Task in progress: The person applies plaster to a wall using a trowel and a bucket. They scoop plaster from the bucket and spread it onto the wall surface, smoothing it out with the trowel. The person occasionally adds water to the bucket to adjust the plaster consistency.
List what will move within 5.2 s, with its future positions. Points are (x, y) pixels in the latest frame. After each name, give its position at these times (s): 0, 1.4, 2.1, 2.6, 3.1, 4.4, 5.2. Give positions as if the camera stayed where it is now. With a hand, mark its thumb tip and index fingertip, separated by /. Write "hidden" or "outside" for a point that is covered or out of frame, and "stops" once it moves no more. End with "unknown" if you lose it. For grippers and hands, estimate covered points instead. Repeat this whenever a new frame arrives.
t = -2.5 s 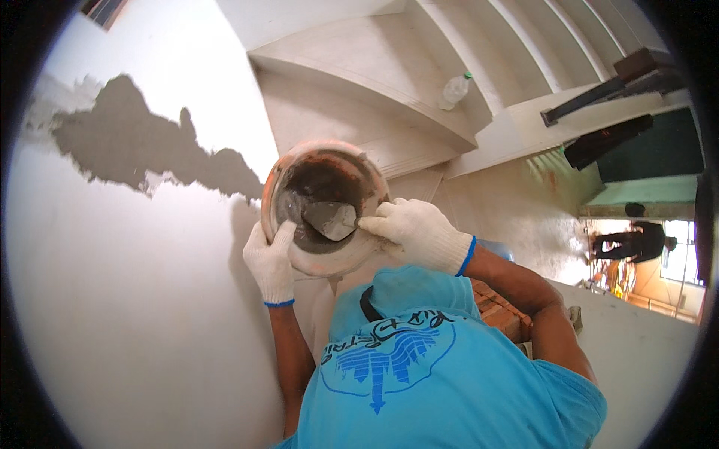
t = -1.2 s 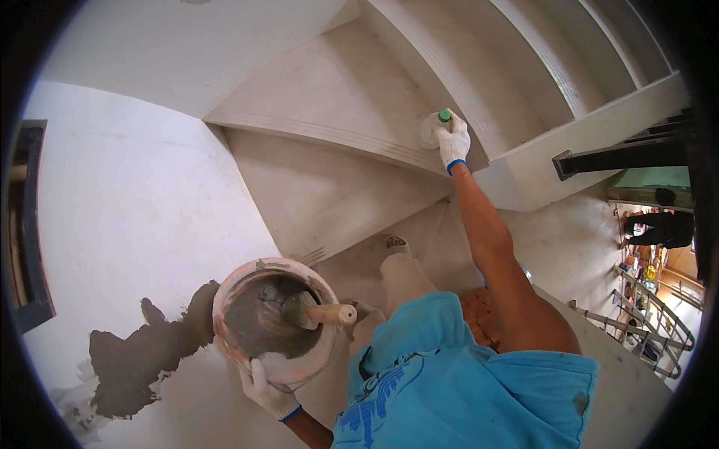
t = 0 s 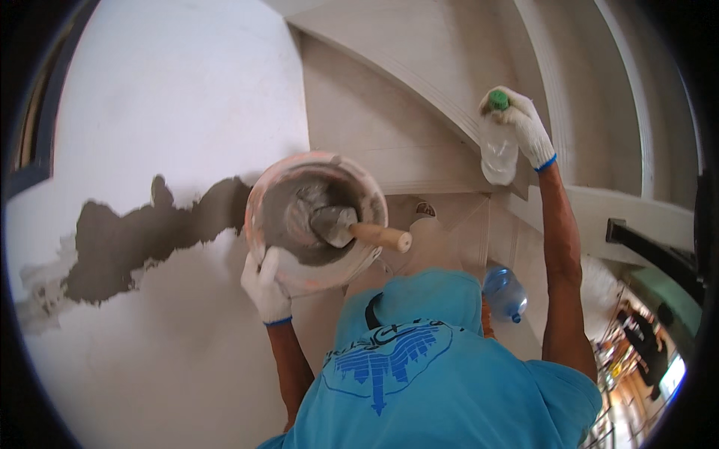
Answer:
orange plaster bucket: (317, 220) (330, 208) (337, 204) (332, 203) (337, 202) (306, 226) (315, 214)
wooden-handled trowel: (352, 229) (354, 225) (361, 222) (357, 220) (365, 219) (340, 229) (353, 217)
clear plastic bottle with green cap: (499, 144) (432, 175) (421, 146) (412, 152) (421, 172) (599, 133) (591, 146)
left hand: (270, 252)/(272, 250) (302, 225)/(298, 228) (310, 220)/(308, 226) (308, 220)/(307, 226) (310, 218)/(308, 227) (269, 254)/(267, 249) (276, 241)/(276, 234)
right hand: (499, 120)/(486, 111) (392, 178)/(401, 170) (395, 179)/(397, 173) (389, 177)/(393, 171) (390, 180)/(396, 173) (614, 123)/(619, 119) (606, 149)/(618, 153)

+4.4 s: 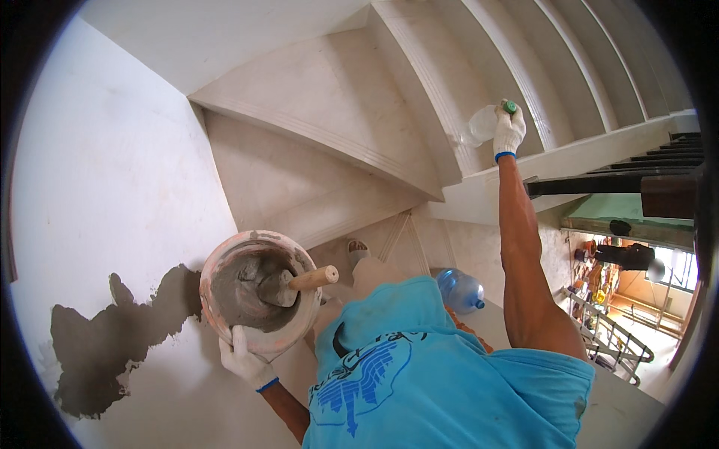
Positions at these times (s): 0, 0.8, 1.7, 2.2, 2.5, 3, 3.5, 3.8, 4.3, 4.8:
orange plaster bucket: (261, 292) (265, 278) (271, 261) (263, 278) (272, 282) (280, 281) (279, 281) (263, 280) stops
wooden-handled trowel: (291, 285) (298, 271) (297, 261) (294, 273) (274, 268) (284, 254) (298, 261) (284, 258) (264, 246) (282, 262)
clear plastic bottle with green cap: (488, 122) (484, 135) (482, 153) stops
left hand: (236, 328)/(233, 323) (240, 313)/(237, 307) (243, 288)/(244, 297) (238, 301)/(238, 307) (244, 299)/(241, 303) (246, 294)/(239, 291) (247, 292)/(238, 290) (233, 293)/(226, 296) (230, 292)/(223, 292) (225, 290)/(217, 292)
right hand: (500, 108)/(503, 102) (499, 131)/(512, 130) (346, 253)/(336, 245) (326, 256)/(309, 242) (309, 252)/(295, 244) (314, 231)/(305, 227) (317, 230)/(314, 230) (313, 233)/(307, 225) (293, 224)/(289, 218) (306, 229)/(301, 226)

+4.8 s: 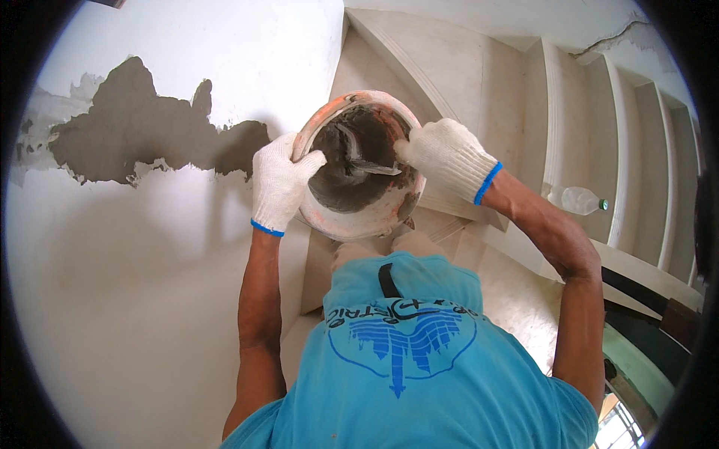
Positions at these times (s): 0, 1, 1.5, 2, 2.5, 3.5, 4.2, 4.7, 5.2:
orange plaster bucket: (359, 165) (357, 170) (357, 170) (357, 169) (359, 173) (358, 181) (356, 182) (356, 178) (357, 173)
wooden-handled trowel: (382, 169) (375, 146) (382, 176) (382, 179) (379, 172) (379, 164) (381, 184) (374, 167) (375, 185)
left hand: (321, 154)/(308, 153) (316, 159)/(301, 163) (316, 161)/(300, 167) (315, 161)/(301, 165) (321, 164)/(307, 167) (328, 159)/(313, 155) (327, 165)/(314, 162) (320, 164)/(310, 163) (320, 163)/(307, 164)
right hand: (423, 157)/(420, 153) (417, 153)/(415, 141) (425, 171)/(420, 160) (423, 175)/(418, 162) (421, 168)/(416, 157) (423, 157)/(421, 150) (418, 168)/(410, 165) (418, 169)/(413, 160) (415, 180)/(408, 170)

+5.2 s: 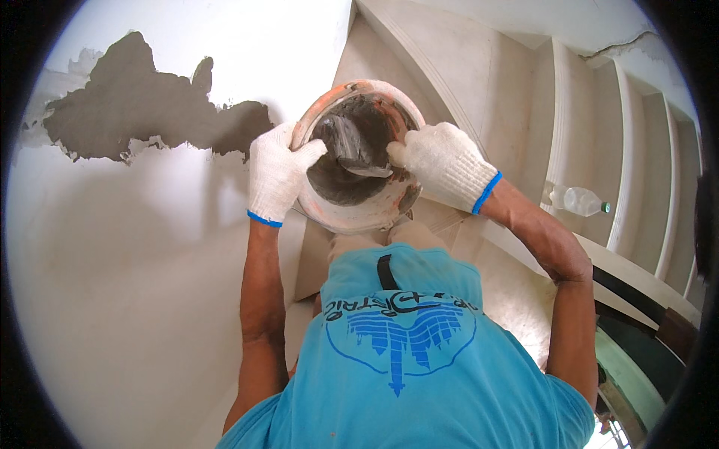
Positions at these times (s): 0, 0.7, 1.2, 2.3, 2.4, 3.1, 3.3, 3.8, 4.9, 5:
orange plaster bucket: (358, 157) (356, 158) (352, 156) (349, 154) (349, 155) (340, 156) (343, 157) (348, 158) stops
wooden-handled trowel: (376, 171) (373, 183) (367, 178) (366, 186) (371, 185) (365, 163) (360, 154) (351, 195) (367, 170) (371, 183)
left hand: (321, 145)/(307, 146) (319, 150)/(305, 153) (311, 155)/(299, 157) (304, 163)/(292, 163) (304, 163)/(292, 163) (287, 166)/(282, 171) (287, 167)/(283, 170) (296, 163)/(290, 167) (307, 164)/(294, 175) (304, 164)/(291, 175)
right hand: (419, 168)/(412, 158) (419, 175)/(408, 168) (403, 172)/(402, 165) (407, 179)/(405, 176) (409, 179)/(408, 176) (403, 166)/(403, 165) (400, 160)/(396, 156) (390, 186)/(382, 180) (407, 167)/(401, 160) (412, 170)/(405, 164)

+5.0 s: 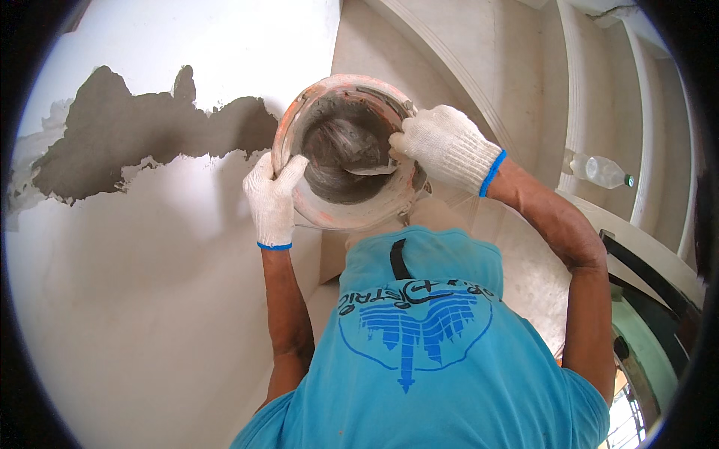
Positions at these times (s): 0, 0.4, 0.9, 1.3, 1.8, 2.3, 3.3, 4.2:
orange plaster bucket: (349, 152) (350, 153) (355, 158) (356, 162) (356, 163) (354, 161) (363, 163) (331, 189)
wooden-handled trowel: (376, 168) (367, 166) (384, 130) (387, 148) (384, 159) (376, 170) (382, 171) (355, 190)
left hand: (302, 159)/(291, 171) (305, 157)/(296, 169) (313, 157)/(302, 160) (317, 160)/(304, 166) (318, 162)/(305, 169) (315, 162)/(304, 161) (327, 164)/(315, 165) (296, 188)/(291, 184)
right hand: (419, 151)/(411, 145) (407, 152)/(400, 145) (431, 129)/(428, 114) (431, 137)/(428, 132) (427, 149)/(420, 144) (415, 159)/(412, 146) (424, 150)/(423, 144) (390, 190)/(405, 183)

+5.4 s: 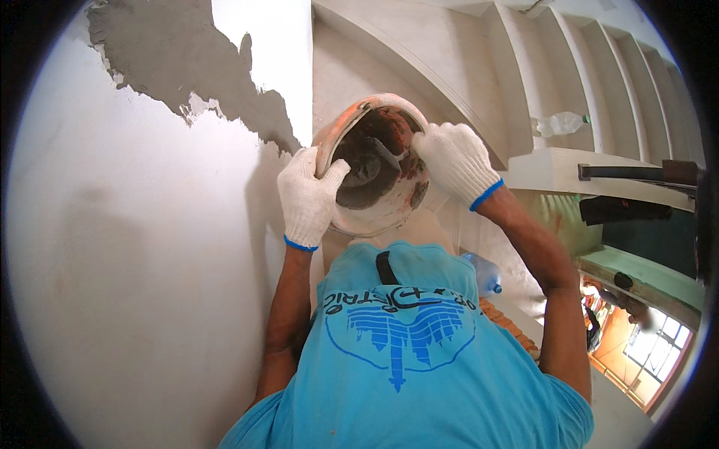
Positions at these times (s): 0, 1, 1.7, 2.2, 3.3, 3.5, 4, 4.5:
orange plaster bucket: (372, 165) (373, 166) (372, 170) (358, 173) (338, 161) (339, 163) (340, 174) (324, 187)
wooden-handled trowel: (393, 158) (388, 187) (385, 193) (369, 196) (385, 152) (385, 130) (361, 146) (281, 43)
left hand: (342, 166)/(329, 162) (335, 164)/(326, 161) (341, 166)/(328, 166) (326, 164)/(316, 174) (287, 180)/(288, 191) (288, 182)/(289, 194) (286, 190)/(287, 196) (287, 194)/(286, 199)
right hand: (432, 156)/(432, 150) (425, 177)/(415, 168) (419, 182)/(410, 172) (409, 198)/(399, 188) (440, 196)/(414, 172) (454, 192)/(414, 160) (444, 228)/(391, 186) (358, 192)/(322, 97)

